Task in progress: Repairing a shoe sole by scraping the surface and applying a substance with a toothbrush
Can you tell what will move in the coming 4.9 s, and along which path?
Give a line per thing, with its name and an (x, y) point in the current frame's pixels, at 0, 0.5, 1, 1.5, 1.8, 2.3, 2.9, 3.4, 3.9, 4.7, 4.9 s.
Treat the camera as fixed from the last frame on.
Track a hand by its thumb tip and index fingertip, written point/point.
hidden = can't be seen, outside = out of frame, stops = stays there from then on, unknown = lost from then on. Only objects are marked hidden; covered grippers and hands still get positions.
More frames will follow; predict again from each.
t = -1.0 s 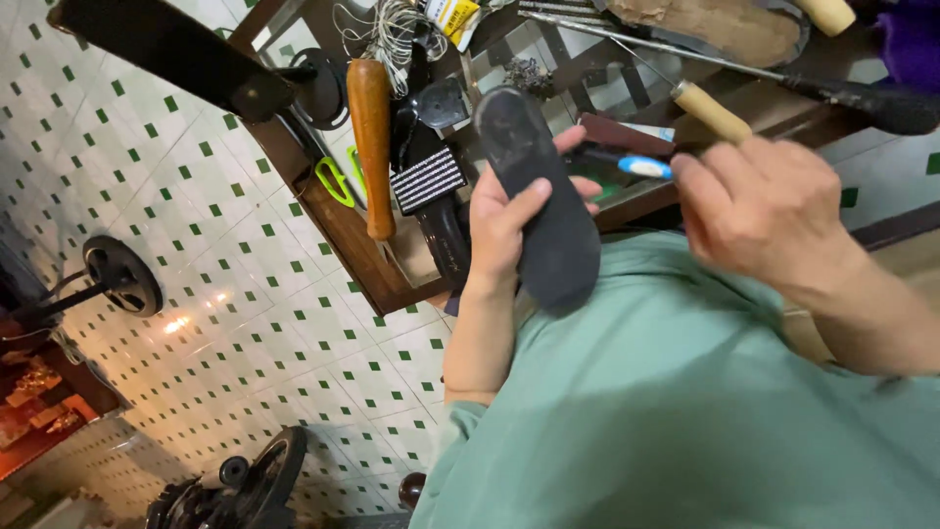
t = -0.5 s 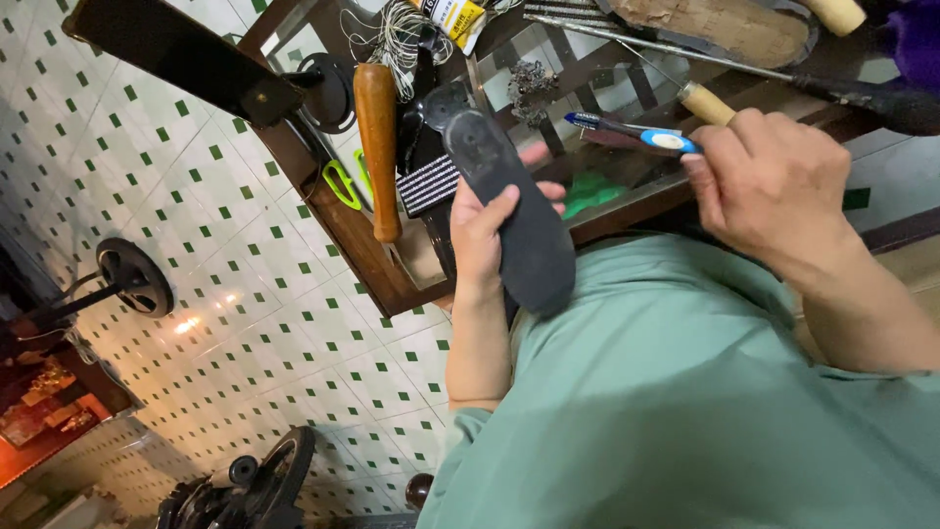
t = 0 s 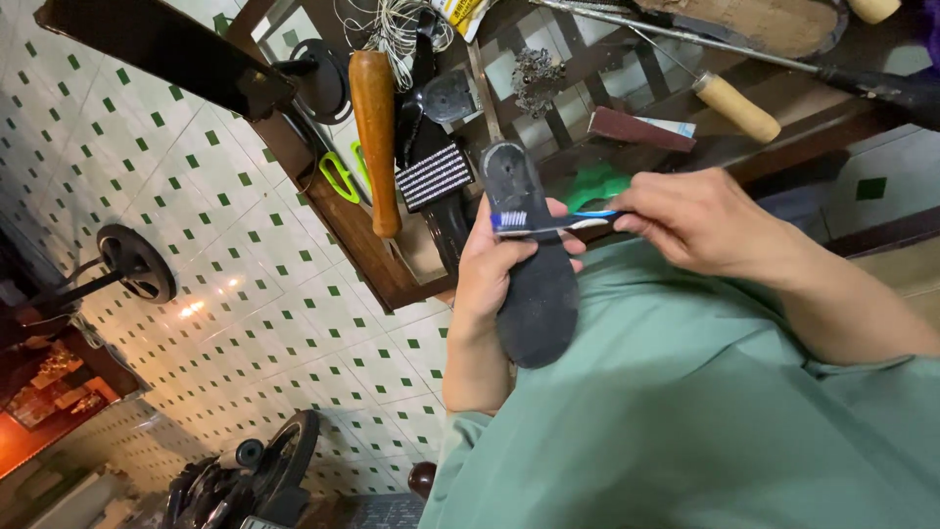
black shoe sole: (529, 256) (526, 258) (528, 250) (528, 251) (525, 263) (523, 261) (516, 260) (521, 236) (538, 237) (476, 253) (476, 256)
blue and white toothbrush: (585, 219) (583, 191) (574, 190) (581, 204) (596, 186) (593, 173) (605, 159) (697, 142) (647, 124) (699, 163) (608, 165)
reddish-brown sandpaper strip: (642, 129) (642, 129) (642, 129) (642, 129) (642, 129) (642, 129) (642, 129) (642, 129) (624, 128) (506, 210) (506, 211)
left hand: (537, 247)/(532, 198) (532, 251)/(527, 192) (537, 245)/(531, 189) (532, 246)/(527, 191) (528, 251)/(527, 200) (527, 249)/(528, 200) (522, 252)/(519, 203) (531, 219)/(534, 187) (553, 200)/(541, 173) (486, 216)/(454, 200) (485, 218)/(454, 202)
right hand: (621, 221)/(612, 208) (616, 190)/(626, 196) (621, 174)/(620, 192) (616, 190)/(626, 199) (624, 186)/(637, 195) (635, 173)/(644, 187) (637, 173)/(645, 182) (698, 167)/(717, 144) (665, 136)/(679, 143) (697, 205)/(708, 190) (625, 203)/(634, 189)

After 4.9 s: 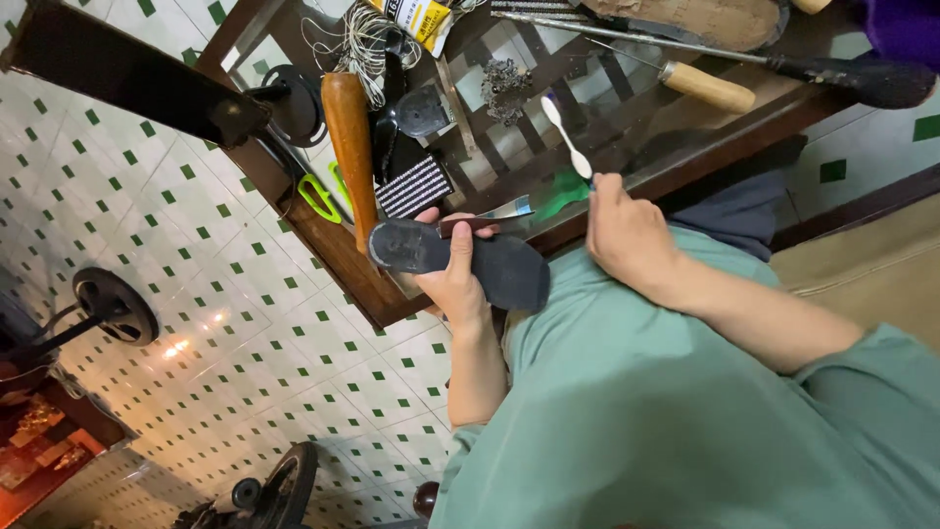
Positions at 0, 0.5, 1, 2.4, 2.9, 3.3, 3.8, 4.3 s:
black shoe sole: (460, 262) (461, 257) (492, 224) (534, 252) (536, 248) (536, 249) (543, 244) (547, 252)
blue and white toothbrush: (580, 163) (578, 113) (613, 83) (611, 73) stops
reddish-brown sandpaper strip: (486, 216) (490, 212) (529, 177) hidden hidden hidden hidden hidden
left hand: (466, 223)/(434, 211) (469, 219)/(438, 204) (496, 182)/(481, 164) (540, 227)/(546, 175) (543, 235)/(553, 166) (545, 241)/(564, 204) (564, 202)/(530, 138) (567, 207)/(555, 178)
right hand: (601, 199)/(608, 185) (602, 156)/(604, 136) (637, 106)/(657, 115) (551, 167)/(537, 170) (552, 165)/(537, 171) (555, 170)/(543, 170) (576, 180)/(550, 161) (563, 151)/(551, 135)

